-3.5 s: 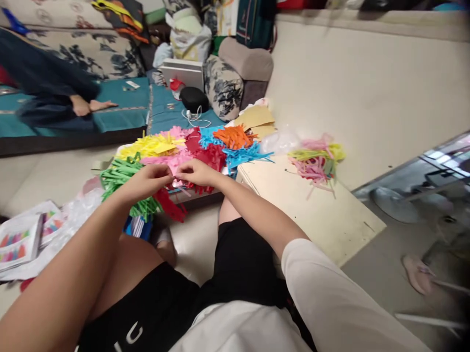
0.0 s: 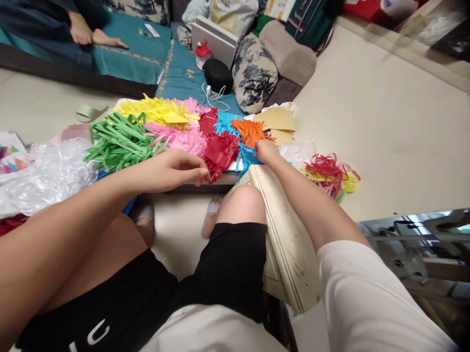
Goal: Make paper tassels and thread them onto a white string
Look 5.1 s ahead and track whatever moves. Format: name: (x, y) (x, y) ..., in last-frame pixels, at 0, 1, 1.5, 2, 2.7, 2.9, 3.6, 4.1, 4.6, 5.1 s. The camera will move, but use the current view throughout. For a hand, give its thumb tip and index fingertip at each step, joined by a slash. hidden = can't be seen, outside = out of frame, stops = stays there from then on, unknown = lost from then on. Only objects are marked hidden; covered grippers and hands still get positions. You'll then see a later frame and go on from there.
blue fringed tissue paper sheet: hidden (273, 130) (192, 98) (166, 158) (174, 174) (168, 167) (164, 161) (108, 106) (127, 122) (144, 164)
blue fringed tissue paper sheet: hidden hidden hidden hidden hidden hidden hidden (185, 148) (278, 145) (243, 159)
left hand: (213, 175)/(201, 184) (209, 177)/(201, 186) (188, 125)/(184, 114) (183, 144)/(165, 142) (185, 171)/(154, 156) (184, 167)/(155, 154) (171, 131)/(152, 141) (19, 33)/(54, 77) (120, 70)/(109, 92) (159, 125)/(145, 129)

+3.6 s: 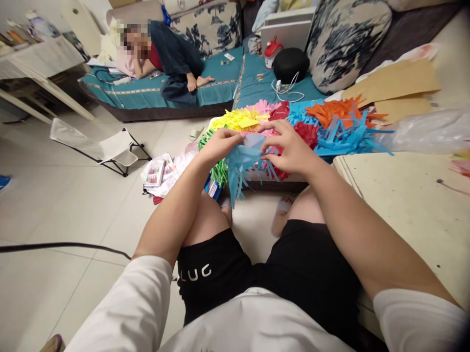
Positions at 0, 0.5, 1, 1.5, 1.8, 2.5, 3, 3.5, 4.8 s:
blue fringed tissue paper sheet: (246, 158) (210, 127) (228, 134) (237, 162) (231, 158) (179, 181) (222, 194) (213, 199) (217, 196)
blue fringed tissue paper sheet: hidden (258, 149) (389, 126) (363, 134) stops
left hand: (248, 135)/(235, 146) (178, 101)/(188, 118) (219, 100)/(212, 118) (242, 132)/(231, 138) (217, 145)/(216, 132) (119, 144)/(136, 145) (213, 214)/(212, 189) (197, 202)/(204, 197) (212, 215)/(216, 193)
right hand: (259, 157)/(260, 157) (277, 147)/(283, 141) (383, 88)/(410, 86) (238, 153)/(243, 154) (237, 143)/(237, 157) (204, 195)/(218, 189) (228, 199)/(238, 188) (210, 204)/(209, 191) (231, 208)/(232, 206)

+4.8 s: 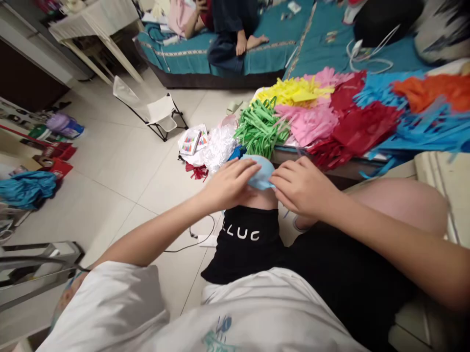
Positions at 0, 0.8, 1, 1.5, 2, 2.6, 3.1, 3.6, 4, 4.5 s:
blue fringed tissue paper sheet: (260, 172) (251, 176) (249, 175) (247, 183) (247, 183) (245, 181) (242, 188) (241, 184) stops
left hand: (250, 190)/(259, 169) (244, 192)/(248, 191) (246, 192)/(247, 193) (229, 196)/(232, 201) (228, 193)/(235, 194) (226, 194)/(236, 192) (230, 196)/(238, 194) (230, 184)/(229, 190) (227, 175)/(226, 189) (228, 173)/(227, 188)
right hand: (273, 187)/(272, 186) (257, 199)/(254, 186) (260, 194)/(256, 194) (264, 198)/(261, 200) (268, 198)/(266, 200) (262, 196)/(257, 199) (263, 200)/(249, 200) (253, 181)/(259, 187) (252, 173)/(261, 181) (254, 171)/(263, 180)

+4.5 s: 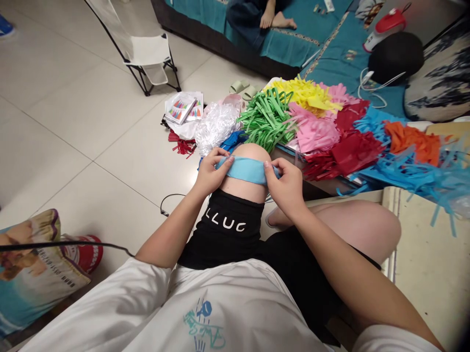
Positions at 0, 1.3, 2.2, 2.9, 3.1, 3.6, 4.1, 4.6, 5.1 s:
blue fringed tissue paper sheet: (247, 170) (257, 173) (249, 169) (248, 165) (248, 166) (246, 168) (246, 173) stops
left hand: (236, 156)/(226, 172) (254, 193)/(257, 161) (235, 176)/(237, 177) (233, 170)/(235, 173) (234, 168)/(232, 171) (226, 170)/(231, 172) (231, 172)/(226, 175) stops
right hand: (265, 162)/(268, 173) (280, 171)/(278, 160) (254, 183)/(248, 176) (255, 176)/(253, 178) (258, 171)/(259, 177) (258, 178)/(256, 179) (262, 175)/(264, 182) (263, 176)/(266, 183) (258, 178)/(263, 181)

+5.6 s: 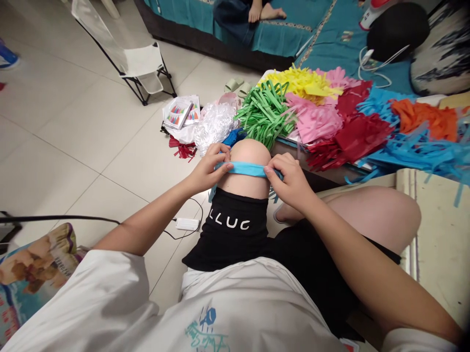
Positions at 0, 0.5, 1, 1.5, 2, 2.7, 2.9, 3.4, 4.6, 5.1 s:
left hand: (234, 166)/(226, 169) (233, 163)/(226, 168) (235, 168)/(227, 170) (236, 168)/(227, 172) (234, 164)/(226, 170) (233, 166)/(225, 171) (232, 166)/(225, 165) (225, 181)/(232, 178) (237, 172)/(243, 168) (240, 167)/(242, 161)
right hand: (265, 168)/(271, 177) (265, 168)/(270, 176) (266, 168)/(271, 177) (268, 166)/(273, 175) (267, 165)/(271, 175) (268, 167)/(271, 175) (269, 168)/(272, 174) (249, 193)/(239, 167) (258, 179)/(248, 163) (259, 168)/(248, 165)

